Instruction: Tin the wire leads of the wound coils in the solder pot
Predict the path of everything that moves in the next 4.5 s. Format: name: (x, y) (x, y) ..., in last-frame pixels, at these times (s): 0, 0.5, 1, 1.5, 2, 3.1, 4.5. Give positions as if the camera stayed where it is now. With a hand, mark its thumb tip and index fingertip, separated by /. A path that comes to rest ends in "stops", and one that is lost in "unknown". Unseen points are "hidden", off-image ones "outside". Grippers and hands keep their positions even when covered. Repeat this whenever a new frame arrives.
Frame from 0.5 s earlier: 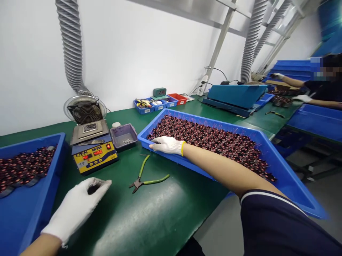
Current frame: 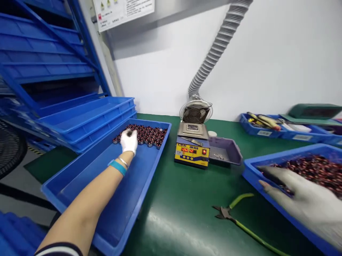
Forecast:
wound copper coil with wire leads: hidden hidden hidden (209, 176) (214, 175) (214, 176) (194, 119)
left hand: (138, 131)/(135, 130) (123, 142)/(117, 135) (130, 136)/(125, 141) (228, 185)/(212, 181) (211, 161)/(206, 163) (202, 158)/(200, 155) (211, 188)/(204, 180)

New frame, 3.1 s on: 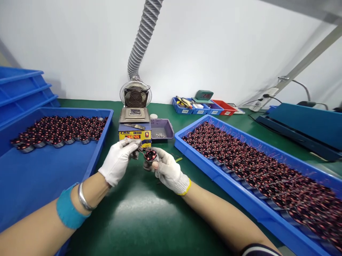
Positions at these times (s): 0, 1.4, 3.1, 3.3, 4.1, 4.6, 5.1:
wound copper coil with wire leads: (150, 156) (133, 102) (224, 154) (228, 161) hidden hidden hidden
left hand: (139, 141)/(138, 139) (152, 166)/(148, 160) (152, 167)/(146, 162) (152, 167)/(147, 164) (22, 130)/outside (38, 133)/(33, 137) (157, 155)/(146, 148)
right hand: (153, 164)/(149, 149) (129, 94)/(136, 97) (221, 160)/(218, 148) (221, 168)/(220, 157) unknown

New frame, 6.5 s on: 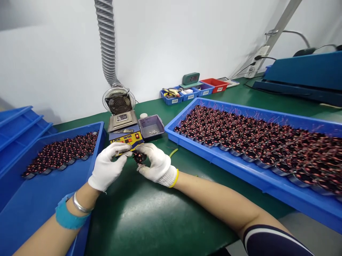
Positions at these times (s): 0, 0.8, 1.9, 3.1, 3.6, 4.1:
wound copper coil with wire leads: (139, 156) (138, 161) (139, 157) (137, 160) (138, 157) (132, 113)
left hand: (129, 153)/(129, 149) (109, 146)/(108, 149) (134, 152)/(130, 152) (111, 143)/(115, 144) (111, 142)/(111, 142) (139, 159)/(138, 160)
right hand: (140, 165)/(135, 148) (137, 166)/(135, 151) (136, 163)/(137, 149) (137, 167)/(133, 151) (137, 161)/(135, 147) (127, 110)/(130, 113)

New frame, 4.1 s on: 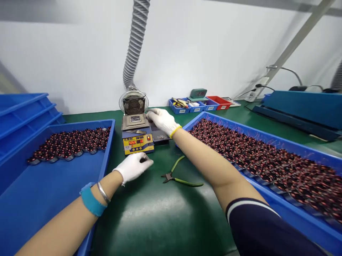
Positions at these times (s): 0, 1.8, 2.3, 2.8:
wound copper coil with wire leads: (150, 116) (139, 105) (144, 103) (173, 116)
left hand: (152, 160)/(148, 161) (150, 172)/(146, 172) stops
right hand: (147, 113)/(147, 116) (134, 98)/(141, 100) (138, 96)/(143, 106) (171, 113)/(169, 116)

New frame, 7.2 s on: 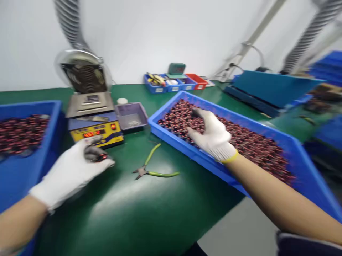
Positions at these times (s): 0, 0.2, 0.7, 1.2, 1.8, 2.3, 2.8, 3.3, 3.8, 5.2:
wound copper coil with wire leads: (100, 156) (96, 154) (106, 151) (112, 152) (117, 145) (106, 90) (95, 141) (111, 143) (113, 141) (105, 159)
left hand: (112, 158)/(98, 140) (106, 149)/(93, 131) (112, 163)/(88, 120) (106, 157)/(99, 158) (83, 144)/(90, 152) (117, 172)/(105, 170) (79, 140)/(84, 139) (81, 144)/(91, 155) (80, 137)/(94, 153) (90, 162)/(92, 164)
right hand: (185, 129)/(189, 111) (133, 159)/(133, 138) (106, 156)/(103, 135) (106, 166)/(112, 142) (109, 159)/(120, 135) (90, 75)/(102, 84) (88, 155)/(91, 131) (103, 157)/(110, 131) (106, 154)/(110, 128) (107, 164)/(96, 152)

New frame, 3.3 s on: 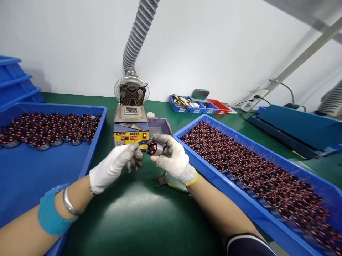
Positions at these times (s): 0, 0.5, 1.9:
wound copper coil with wire leads: (154, 149) (156, 148) (148, 160)
left hand: (136, 145)/(136, 155) (136, 140)/(138, 154) (138, 159)/(139, 162)
right hand: (149, 159)/(153, 140) (151, 157)/(154, 137) (147, 165)/(145, 153)

